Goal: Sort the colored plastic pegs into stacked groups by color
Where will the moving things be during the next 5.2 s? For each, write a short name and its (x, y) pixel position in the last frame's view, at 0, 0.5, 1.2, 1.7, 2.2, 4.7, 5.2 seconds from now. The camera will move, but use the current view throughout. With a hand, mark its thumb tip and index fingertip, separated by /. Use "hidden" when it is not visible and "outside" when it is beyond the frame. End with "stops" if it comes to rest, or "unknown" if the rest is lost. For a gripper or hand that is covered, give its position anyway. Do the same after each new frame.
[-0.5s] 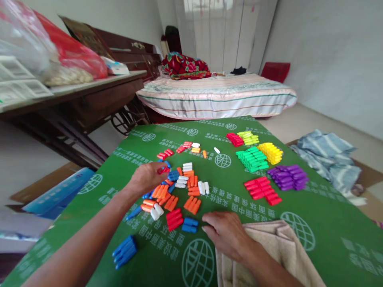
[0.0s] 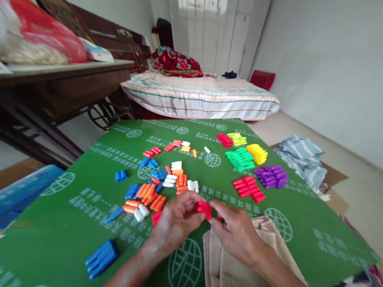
small red peg cluster: (205, 210) (235, 215) (248, 205) (251, 201) (252, 198) hidden hidden
left hand: (208, 214)/(205, 207) (230, 224)/(234, 213) (242, 215)/(243, 217) (245, 206)/(245, 210) (247, 206)/(247, 207) (157, 222)/(157, 221) (160, 229)/(163, 217)
right hand: (215, 218)/(207, 209) (245, 221)/(236, 210) (259, 212)/(253, 208) (259, 207)/(255, 208) (260, 206)/(255, 204) unknown

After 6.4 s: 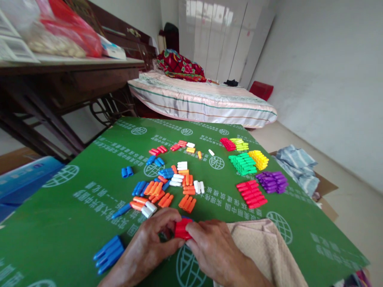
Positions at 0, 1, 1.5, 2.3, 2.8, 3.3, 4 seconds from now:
stacked bundle of red pegs: (183, 229) (189, 232) (188, 235) (189, 237) stops
left hand: (182, 239)/(183, 229) (186, 244)/(191, 231) (186, 248)/(190, 235) (185, 243)/(189, 238) (187, 240)/(189, 238) (187, 238)/(187, 238) (189, 234)/(188, 237)
right hand: (191, 240)/(187, 239) (194, 245)/(189, 221) (196, 245)/(189, 223) (195, 246)/(188, 227) (195, 247)/(188, 227) (194, 249)/(187, 229) (193, 250)/(186, 230)

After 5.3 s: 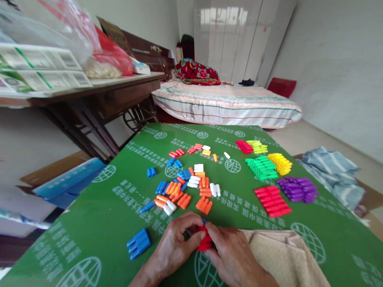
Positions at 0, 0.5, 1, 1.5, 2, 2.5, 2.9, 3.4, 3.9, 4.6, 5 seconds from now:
stacked bundle of red pegs: (205, 238) (204, 239) (204, 239) (204, 239) (204, 240) (204, 240) (203, 240) (203, 241) (234, 227) stops
left hand: (206, 232)/(205, 234) (205, 231)/(205, 235) (205, 232)/(205, 235) (206, 232)/(204, 235) (206, 231)/(204, 235) (205, 230)/(205, 235) (204, 229)/(203, 234) (203, 226)/(201, 232) (195, 218)/(193, 223) (194, 216)/(192, 222) (193, 215)/(192, 222)
right hand: (210, 250)/(203, 227) (208, 251)/(203, 227) (208, 251)/(203, 227) (208, 252)/(203, 228) (208, 252)/(203, 227) (207, 250)/(203, 228) (207, 251)/(203, 227) (208, 251)/(203, 233) (241, 236)/(233, 217) stops

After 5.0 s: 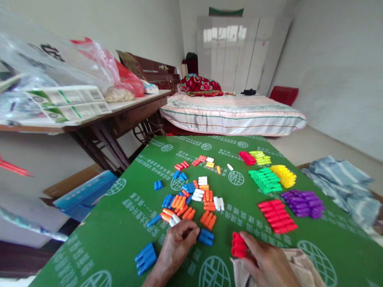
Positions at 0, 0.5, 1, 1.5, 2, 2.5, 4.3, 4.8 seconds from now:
stacked bundle of red pegs: (239, 245) (254, 233) (290, 215) (286, 215) (287, 215) (288, 215) hidden hidden
small red peg cluster: (202, 159) (202, 159) (202, 159) (202, 159) (202, 159) (202, 159) (200, 159) (202, 179)
right hand: (248, 256)/(238, 234) (263, 243)/(254, 223) (301, 221)/(288, 210) (293, 223)/(288, 213) (286, 220)/(293, 221) (286, 218)/(296, 221) (202, 163)/(199, 161) (203, 184)/(201, 178)

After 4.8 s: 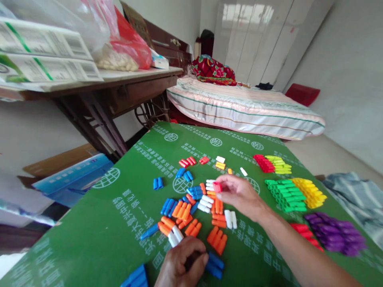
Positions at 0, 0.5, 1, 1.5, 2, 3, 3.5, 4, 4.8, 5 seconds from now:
small red peg cluster: (217, 187) (270, 265) (313, 271) (318, 230) (321, 231) (316, 229) hidden hidden hidden hidden
small red peg cluster: (191, 161) (191, 161) (191, 161) (191, 161) (191, 161) (191, 161) (193, 160) (195, 159) (319, 285) (322, 280)
left hand: (208, 253)/(207, 258) outside/(236, 251) (275, 279)/(276, 258) (288, 236)/(292, 225) (290, 236)/(294, 231) (292, 237)/(290, 229) (209, 171)/(206, 167) (199, 162)/(194, 157) outside outside/(321, 286)
right hand: (217, 194)/(214, 184) (251, 278)/(249, 254) (286, 279)/(283, 258) outside outside outside unknown

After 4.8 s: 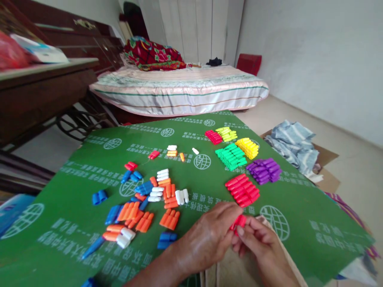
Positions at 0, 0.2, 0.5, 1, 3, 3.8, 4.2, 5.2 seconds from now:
small red peg cluster: (239, 222) (243, 218) (246, 213) (235, 202) hidden hidden hidden hidden
small red peg cluster: (154, 155) (154, 155) (154, 155) (154, 155) (162, 155) (241, 179) (243, 179) (237, 180)
left hand: (232, 232)/(249, 217) (236, 230)/(241, 223) (240, 219)/(242, 221) (238, 201)/(241, 203) (169, 155)/(165, 155) (240, 194)/(242, 194) (241, 195)/(244, 194) (231, 183)/(231, 179)
right hand: (238, 228)/(232, 230) (244, 222)/(239, 228) (247, 218)/(241, 220) (247, 221)/(241, 212) (240, 235)/(233, 232) stops

